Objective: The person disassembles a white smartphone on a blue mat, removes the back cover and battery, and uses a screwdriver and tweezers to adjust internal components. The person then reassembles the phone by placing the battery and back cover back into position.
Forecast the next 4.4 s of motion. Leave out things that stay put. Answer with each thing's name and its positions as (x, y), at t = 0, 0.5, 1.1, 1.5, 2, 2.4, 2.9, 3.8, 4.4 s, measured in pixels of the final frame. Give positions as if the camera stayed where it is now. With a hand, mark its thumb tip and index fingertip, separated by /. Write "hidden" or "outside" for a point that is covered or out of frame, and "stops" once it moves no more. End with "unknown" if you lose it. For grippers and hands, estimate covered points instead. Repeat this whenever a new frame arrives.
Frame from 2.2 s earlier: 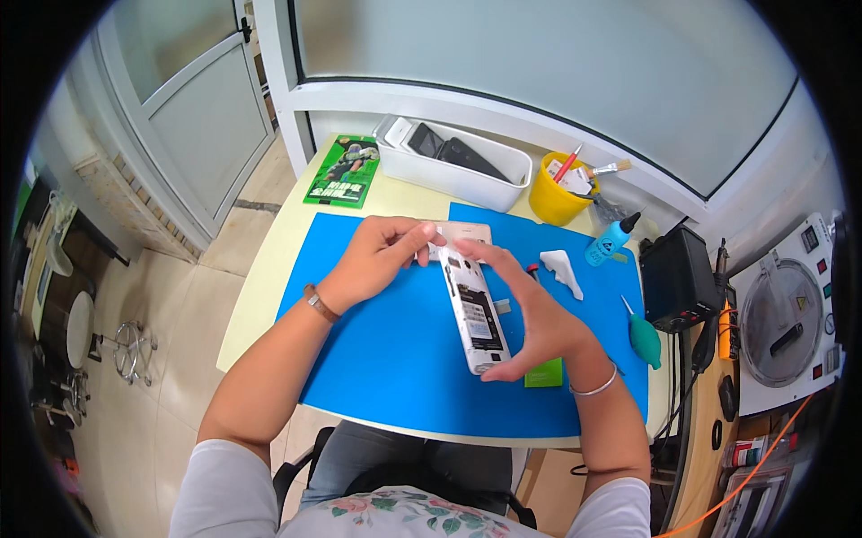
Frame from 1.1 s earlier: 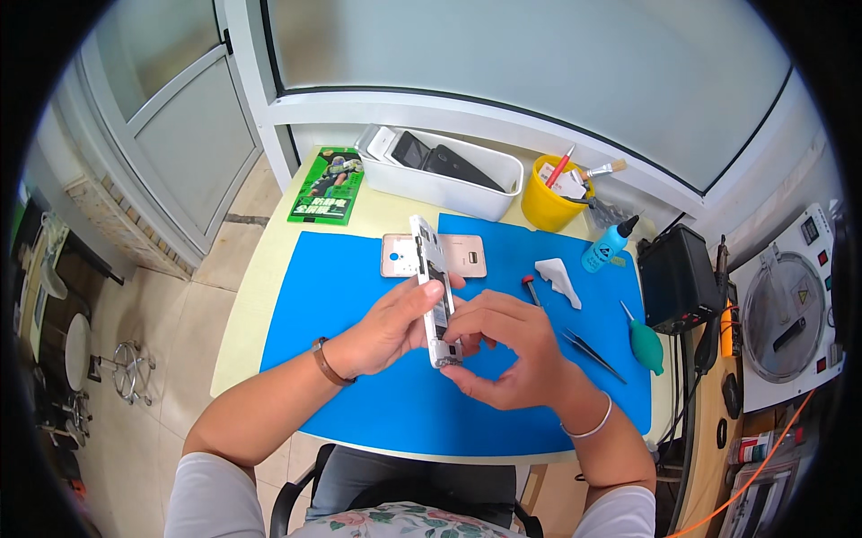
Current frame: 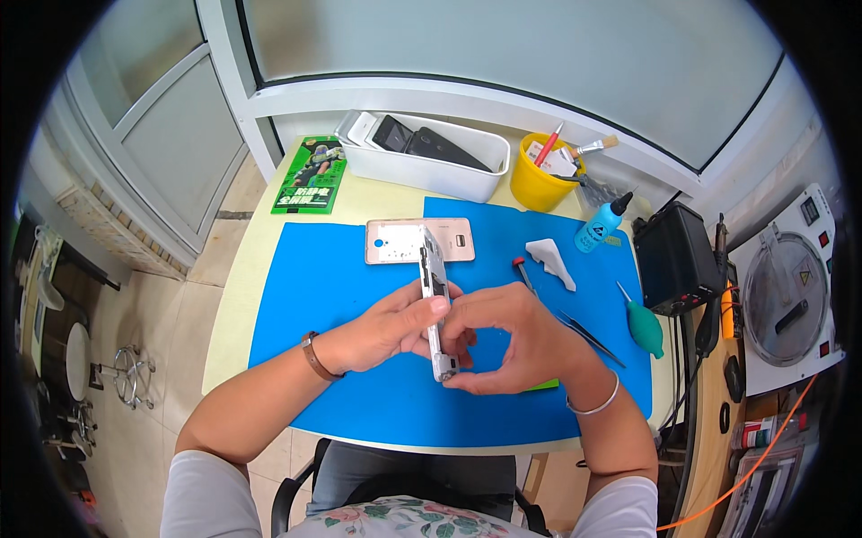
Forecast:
white smartphone body: (436, 304) (435, 306) (411, 278) (459, 268) (447, 314) (435, 283) (452, 313) (443, 314) (442, 322)
small metal razor blade: (483, 309) (483, 309) (483, 309) (483, 309) (483, 309) (483, 309) (492, 289) (510, 253) (449, 361)
left hand: (440, 295)/(465, 298) (436, 292)/(469, 302) (398, 263)/(443, 260) (445, 330)/(435, 311) (452, 346)/(471, 304) (442, 325)/(451, 261) (421, 326)/(460, 294) (426, 324)/(462, 291) (428, 333)/(450, 301)
right hand: (451, 386)/(453, 360) (456, 387)/(453, 359) (446, 347)/(441, 320) (493, 280)/(490, 265) (464, 315)/(458, 292) (490, 287)/(492, 277) (484, 322)/(481, 307) (496, 266)/(496, 253) (450, 366)/(436, 359)

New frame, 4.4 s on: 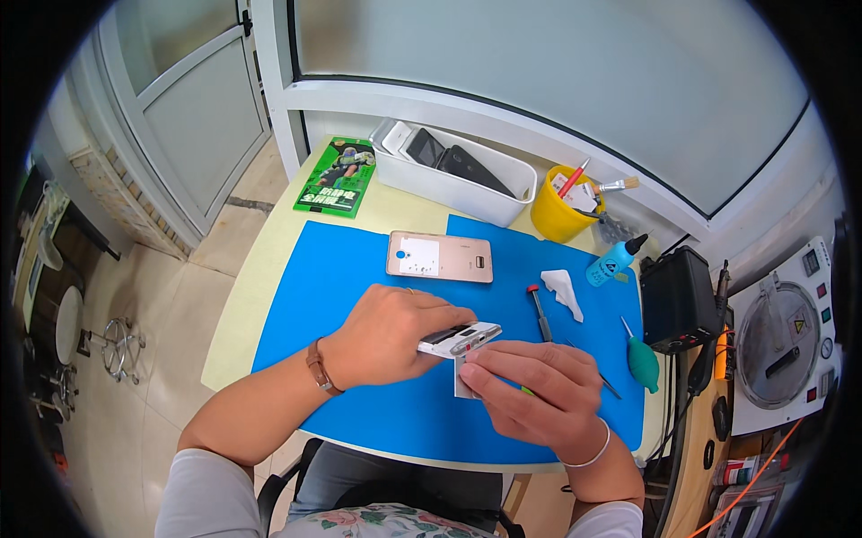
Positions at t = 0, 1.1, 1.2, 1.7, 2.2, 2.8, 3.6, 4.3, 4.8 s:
small metal razor blade: (466, 378) (467, 378) (468, 378) (467, 377) (472, 355) (470, 377) stops
right hand: (466, 383)/(457, 376) (467, 385)/(462, 374) (463, 390)/(462, 373) (460, 387)/(462, 371) (472, 368)/(473, 356) (460, 388)/(466, 371) stops

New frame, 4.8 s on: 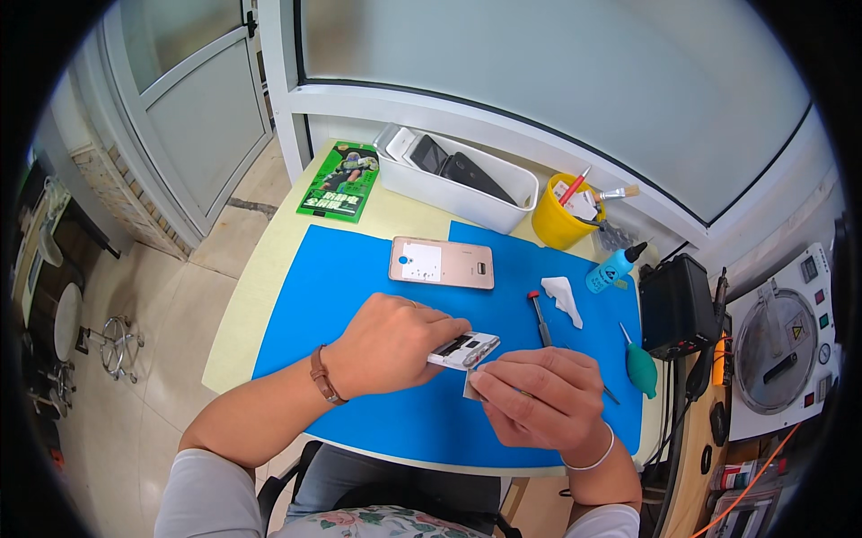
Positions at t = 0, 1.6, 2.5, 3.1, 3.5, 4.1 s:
small metal razor blade: (474, 383) (471, 379) (467, 402) (472, 392) stops
left hand: (436, 359)/(461, 332) (434, 358)/(459, 334) (452, 361)/(467, 343) (452, 368)/(471, 346) (446, 376)/(471, 348) (445, 375)/(472, 348)
right hand: (472, 386)/(471, 381) (467, 386)/(469, 377) (475, 412)/(466, 397) (468, 406)/(471, 386) (470, 401)/(473, 383) (480, 391)/(476, 387)

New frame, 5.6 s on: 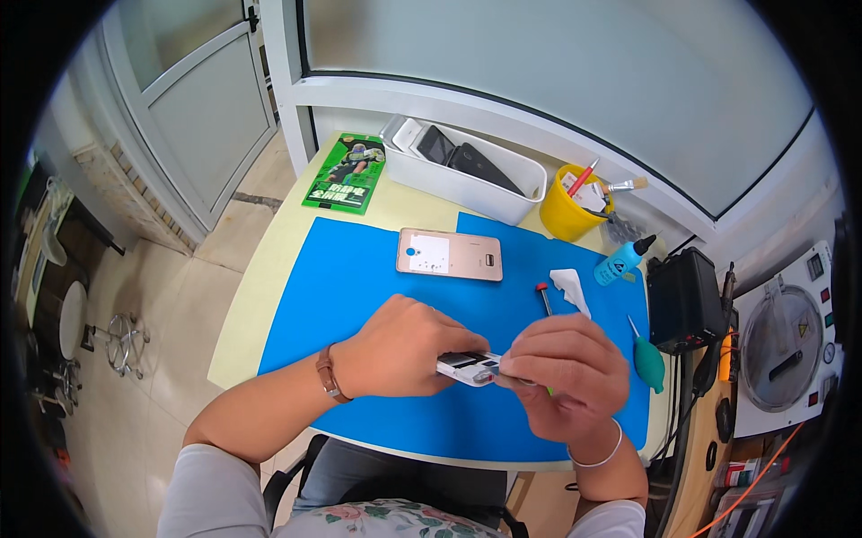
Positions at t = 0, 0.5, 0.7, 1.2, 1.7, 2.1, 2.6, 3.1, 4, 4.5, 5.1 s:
white smartphone body: (469, 367) (470, 336) (478, 319) (491, 306) (485, 347) (501, 347) (491, 349) (493, 362) (486, 374) (480, 373) (494, 377)
small metal razor blade: (512, 378) hidden hidden hidden hidden (528, 369) (528, 356) (535, 336) (524, 363) (527, 365) (529, 372)
left hand: (452, 374)/(478, 351) (452, 355)/(466, 333) (453, 336)/(464, 318) (462, 314)/(458, 287) (479, 363)/(486, 342) (470, 355)/(487, 340) (478, 363)/(481, 346) (479, 376)/(471, 353) (486, 395)/(467, 370) (480, 396)/(472, 364) (479, 383)/(476, 369)
right hand: (492, 377)/(501, 366) (477, 354)/(483, 351) (502, 338)/(510, 334) (525, 342)/(538, 337) (493, 368)/(500, 362) (520, 381)/(528, 367) (522, 360)/(528, 346) (524, 344)/(530, 329) (509, 372)/(520, 356) (507, 376)/(520, 360) (512, 375)/(525, 364)

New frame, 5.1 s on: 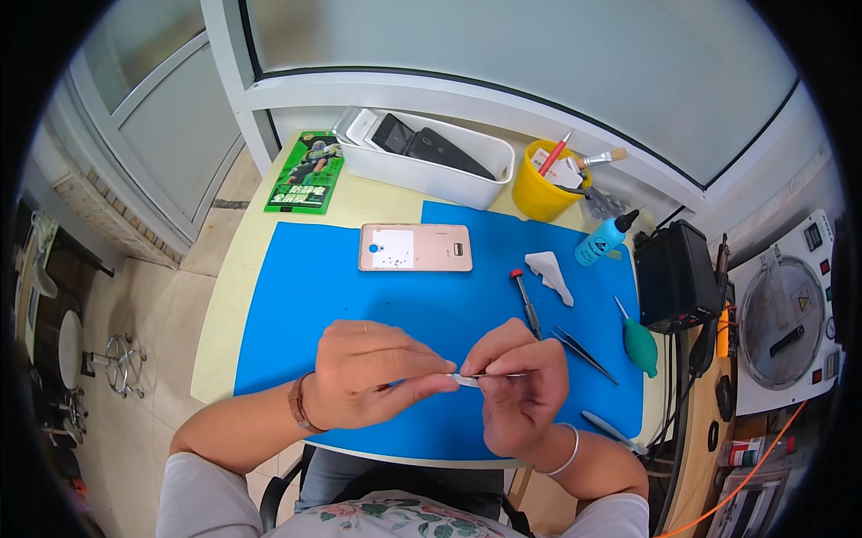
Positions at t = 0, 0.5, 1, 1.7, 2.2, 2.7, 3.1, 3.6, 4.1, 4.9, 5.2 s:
white smartphone body: (461, 381) (458, 386) (456, 392) (458, 385) (460, 386) (460, 375) (461, 365) (460, 369) (462, 370) (476, 389) (474, 367)
small metal razor blade: (496, 375) (491, 381) (493, 385) (492, 377) (494, 375) (508, 360) (483, 390) (486, 404) (485, 405) (489, 356) (511, 375)
right hand: (477, 379)/(492, 366) (469, 390)/(487, 375) (469, 394)/(488, 378) (475, 383)/(488, 371) (472, 381)/(488, 370) (487, 375)/(502, 359) (470, 400)/(474, 387) (468, 413)/(475, 397) (467, 418)/(474, 400) (488, 368)/(493, 358) (506, 379)/(513, 373)

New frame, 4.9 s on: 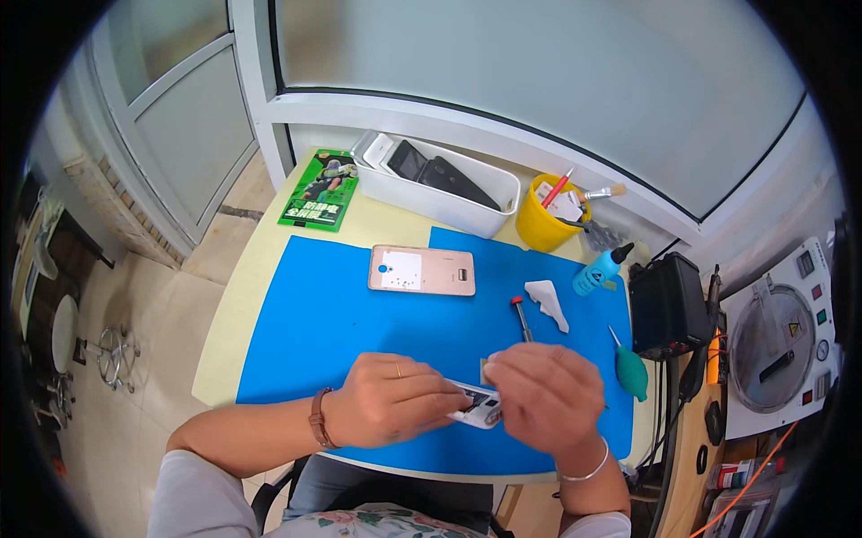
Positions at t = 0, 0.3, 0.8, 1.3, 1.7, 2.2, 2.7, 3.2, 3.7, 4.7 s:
white smartphone body: (473, 405) (472, 384) (468, 379) (466, 376) (465, 377) (465, 381) (467, 383) (461, 383) (452, 369) (427, 387)
small metal razor blade: (488, 373) (508, 389) (488, 411) (488, 409) (488, 405) (492, 404) (500, 401) (519, 357) (538, 333) (504, 389)
left hand: (448, 405)/(455, 390) (445, 400)/(455, 379) (444, 394)/(451, 377) (443, 390)/(447, 378) (443, 392)/(446, 379) (444, 395)/(446, 381) (444, 396)/(446, 380) (447, 395)/(439, 380) (437, 374)/(423, 368) (441, 401)/(462, 380)
right hand: (486, 384)/(492, 374) (503, 393)/(511, 387) (475, 419)/(479, 405) (477, 412)/(482, 409) (480, 405)/(485, 403) (483, 403)/(487, 396) (491, 402)/(495, 395) (518, 362)/(521, 348) (526, 348)/(537, 327) (495, 394)/(507, 386)

